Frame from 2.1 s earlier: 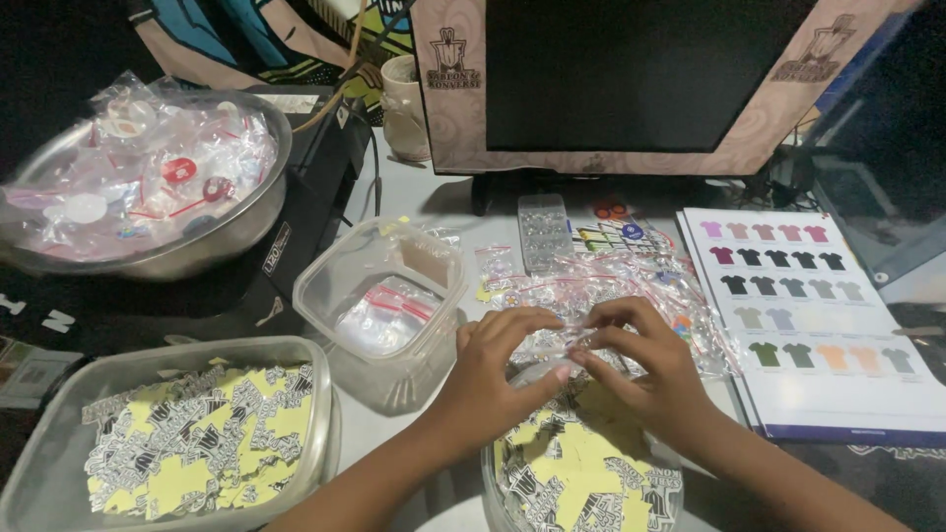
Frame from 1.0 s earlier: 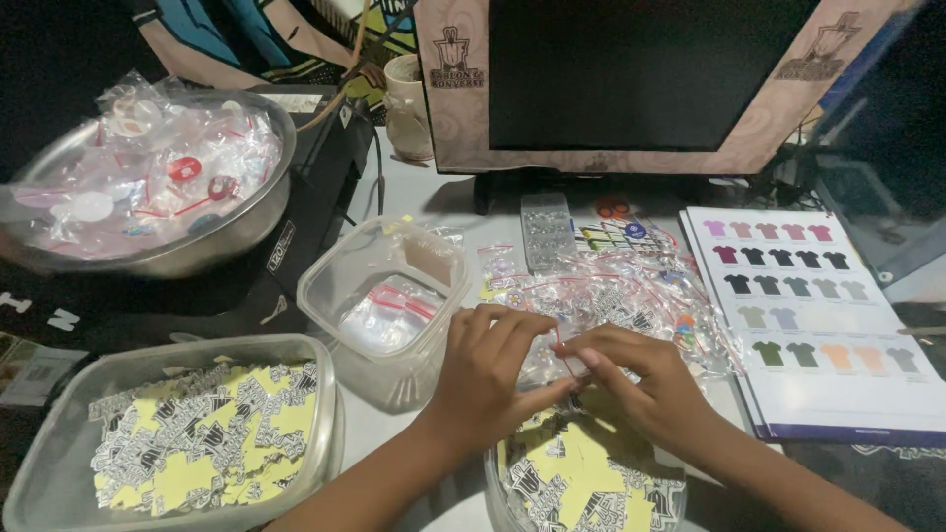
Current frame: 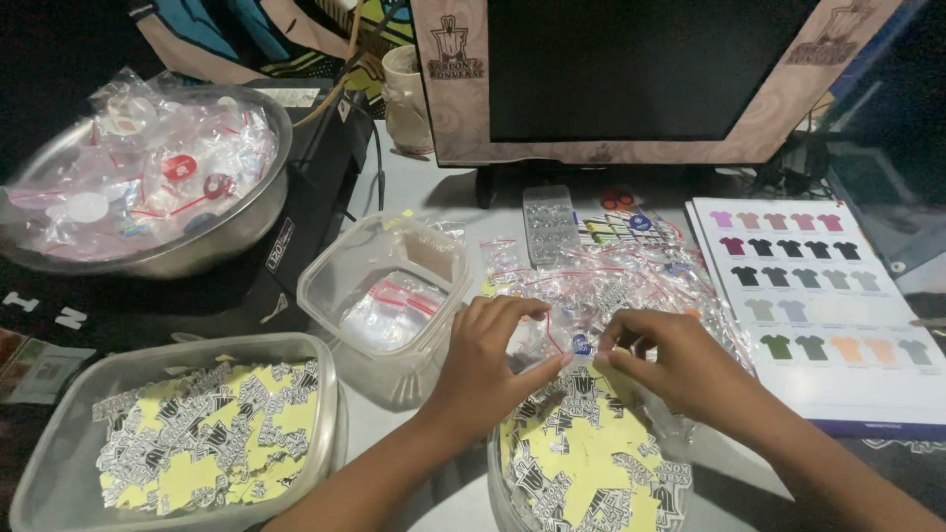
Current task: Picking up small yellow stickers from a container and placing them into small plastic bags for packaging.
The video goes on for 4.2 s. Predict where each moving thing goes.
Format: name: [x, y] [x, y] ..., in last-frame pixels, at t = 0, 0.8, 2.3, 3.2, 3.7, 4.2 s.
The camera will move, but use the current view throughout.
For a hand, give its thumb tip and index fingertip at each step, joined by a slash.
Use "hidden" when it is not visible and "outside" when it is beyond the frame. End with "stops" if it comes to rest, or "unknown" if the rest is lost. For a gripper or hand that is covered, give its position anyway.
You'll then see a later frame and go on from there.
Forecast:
small clear zip bag with red seal: [535, 338] [535, 339] [553, 360] [569, 372] [571, 372] [571, 382]
yellow-backed logo sticker: hidden [611, 377] [599, 340] [609, 348] [609, 356] [583, 377]
left hand: [567, 359]/[548, 315] [568, 363]/[549, 319] [585, 386]/[565, 328] [606, 400]/[580, 345] [598, 389]/[579, 342] [602, 395]/[580, 352]
right hand: [602, 360]/[601, 360] [605, 346]/[603, 354] [606, 346]/[620, 345] [592, 373]/[584, 368] [590, 373]/[601, 363] [585, 376]/[590, 373]

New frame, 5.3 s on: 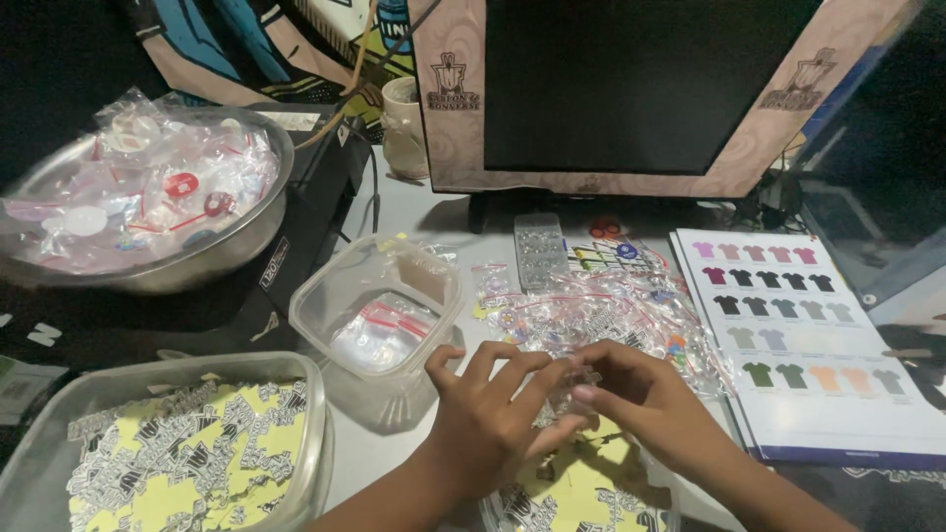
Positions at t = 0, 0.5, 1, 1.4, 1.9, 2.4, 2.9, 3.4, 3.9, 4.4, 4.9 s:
small clear zip bag with red seal: [559, 396] [567, 411] [556, 386] [541, 370] [541, 371] [547, 377] [557, 384] [565, 387] [561, 382] [569, 387] [543, 368]
yellow-backed logo sticker: [565, 390] [553, 394] [540, 399] hidden hidden hidden hidden hidden hidden hidden hidden
yellow-backed logo sticker: hidden hidden hidden [598, 381] [590, 348] [573, 365] [574, 382] [573, 386] hidden hidden hidden
left hand: [581, 413]/[565, 362] [598, 432]/[583, 387] [585, 412]/[563, 356] [568, 397]/[551, 348] [566, 400]/[549, 347] [569, 399]/[554, 349] [574, 407]/[564, 352] [572, 406]/[566, 357] [580, 413]/[570, 351] [583, 416]/[578, 355] [540, 362]/[533, 333]
right hand: [576, 395]/[566, 373] [572, 409]/[586, 405] [590, 374]/[576, 364] [590, 385]/[590, 384] [603, 352]/[598, 329] [586, 380]/[584, 354] [585, 377]/[585, 377] [579, 382]/[585, 384] [572, 382]/[551, 357] [570, 385]/[575, 378] [571, 378]/[571, 375]

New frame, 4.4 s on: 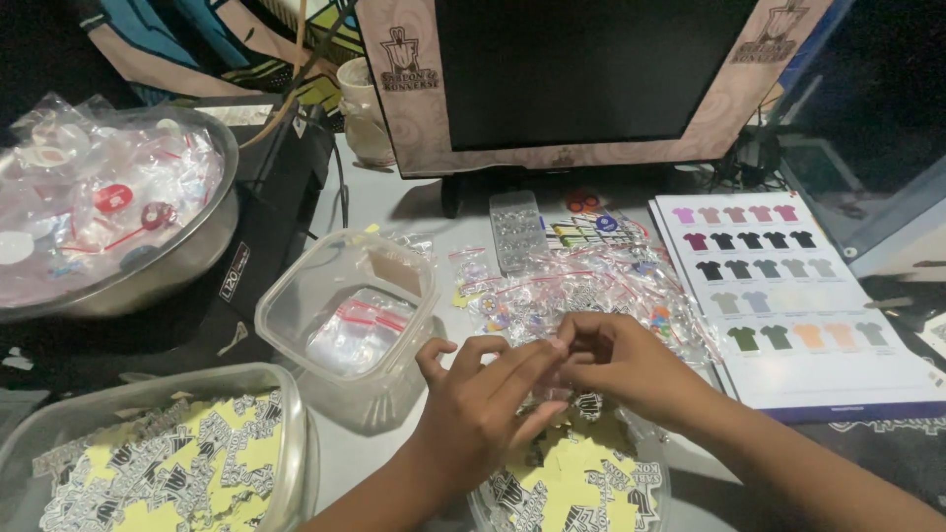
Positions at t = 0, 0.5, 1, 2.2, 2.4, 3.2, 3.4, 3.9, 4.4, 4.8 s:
small clear zip bag with red seal: [548, 377] [520, 359] [529, 366] [534, 376] [533, 376] [529, 374] [529, 375] [523, 382] stops
left hand: [564, 405]/[554, 345] [515, 354]/[507, 325] [527, 367]/[520, 332] [532, 369]/[533, 351] [537, 380]/[535, 350] [527, 365]/[530, 360] [530, 364]/[531, 358] [529, 370]/[528, 363] [529, 371]/[532, 350] [528, 365]/[525, 354]
right hand: [551, 374]/[555, 366] [550, 366]/[550, 363] [545, 380]/[568, 376] [543, 387]/[569, 375] [553, 378]/[563, 374] [549, 381]/[559, 373] [547, 379]/[556, 373] [543, 385]/[542, 378] [543, 387]/[542, 383] [550, 380]/[545, 370]

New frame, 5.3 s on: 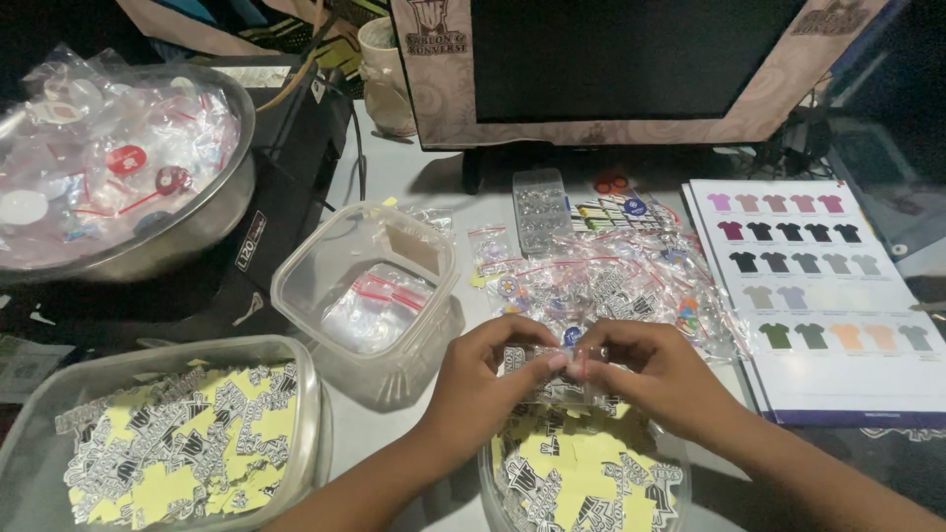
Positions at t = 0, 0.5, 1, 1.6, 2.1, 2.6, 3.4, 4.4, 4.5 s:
small clear zip bag with red seal: [553, 371] [556, 347] [555, 351] [563, 371] [551, 371] [539, 360] [549, 359] [573, 363] [575, 364]
yellow-backed logo sticker: hidden hidden hidden hidden hidden hidden [591, 337] [587, 359] [588, 360]
left hand: [562, 358]/[554, 348] [540, 341]/[543, 305] [551, 350]/[559, 320] [590, 412]/[594, 336] [588, 403]/[567, 338] [564, 380]/[560, 323] [575, 381]/[566, 328] [576, 374]/[577, 331] [577, 375]/[579, 333]
right hand: [571, 372]/[574, 371] [583, 350]/[597, 353] [574, 357]/[583, 359] [589, 355]/[584, 325] [580, 370]/[574, 329] [590, 378]/[583, 356] [611, 342]/[616, 332] [595, 357]/[598, 357] [595, 363]/[594, 362]

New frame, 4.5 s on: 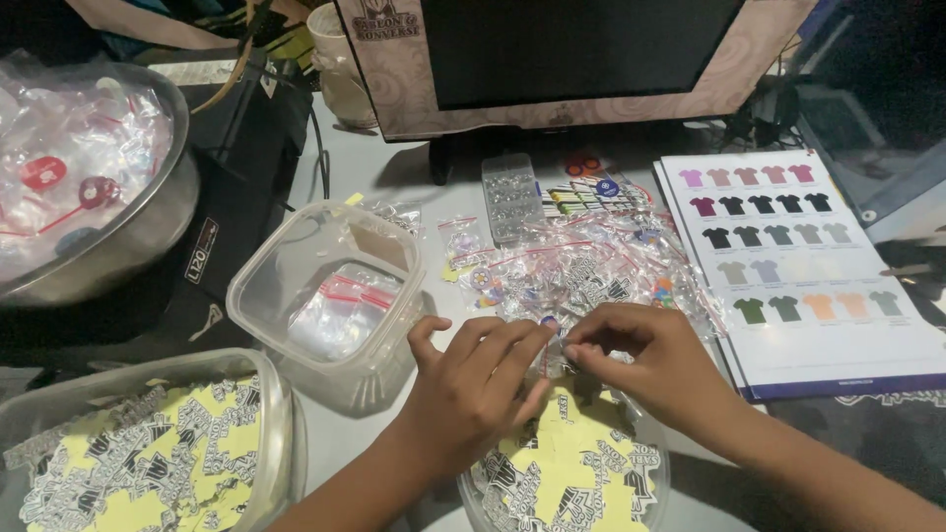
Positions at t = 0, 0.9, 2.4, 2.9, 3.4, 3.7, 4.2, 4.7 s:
small clear zip bag with red seal: [544, 359] [551, 367] [569, 368] [532, 346] [529, 357] [529, 359] [536, 359] [525, 353]
left hand: [547, 370]/[545, 328] [551, 366]/[553, 337] [563, 377]/[570, 342] [528, 349]/[491, 367] [534, 359]/[509, 360] [540, 365]/[523, 354] [544, 371]/[493, 381] [532, 367]/[525, 353]

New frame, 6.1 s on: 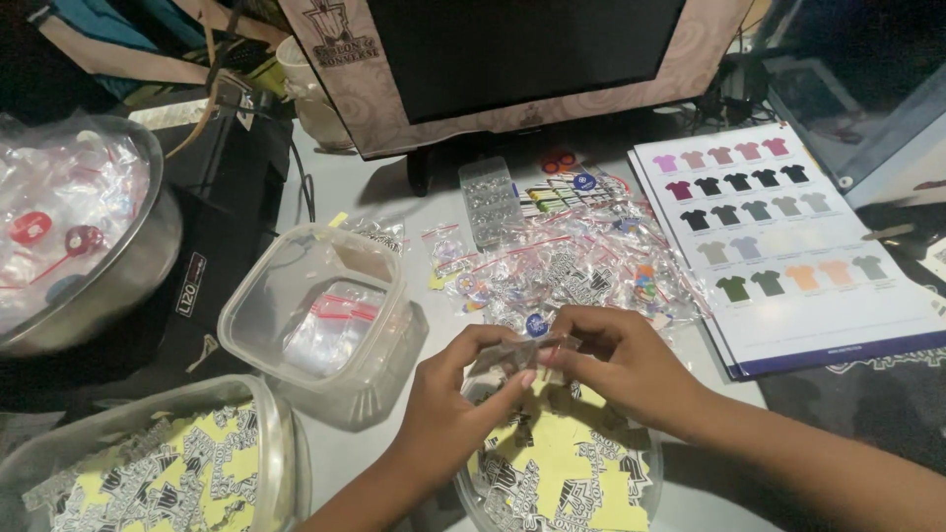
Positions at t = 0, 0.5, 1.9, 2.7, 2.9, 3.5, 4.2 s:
small clear zip bag with red seal: [522, 364] [518, 355] [515, 370] [531, 337] [522, 332] [578, 307] [578, 307]
left hand: [530, 380]/[520, 349] [533, 383]/[516, 333] [534, 375]/[528, 360] [502, 347]/[474, 384] [494, 340]/[459, 377] [488, 342]/[507, 334] outside
right hand: [539, 356]/[552, 366] [540, 367]/[549, 366] [537, 370]/[553, 370] [556, 325]/[546, 329] [578, 297]/[546, 305] [608, 254]/[607, 247] [605, 330]/[620, 324]

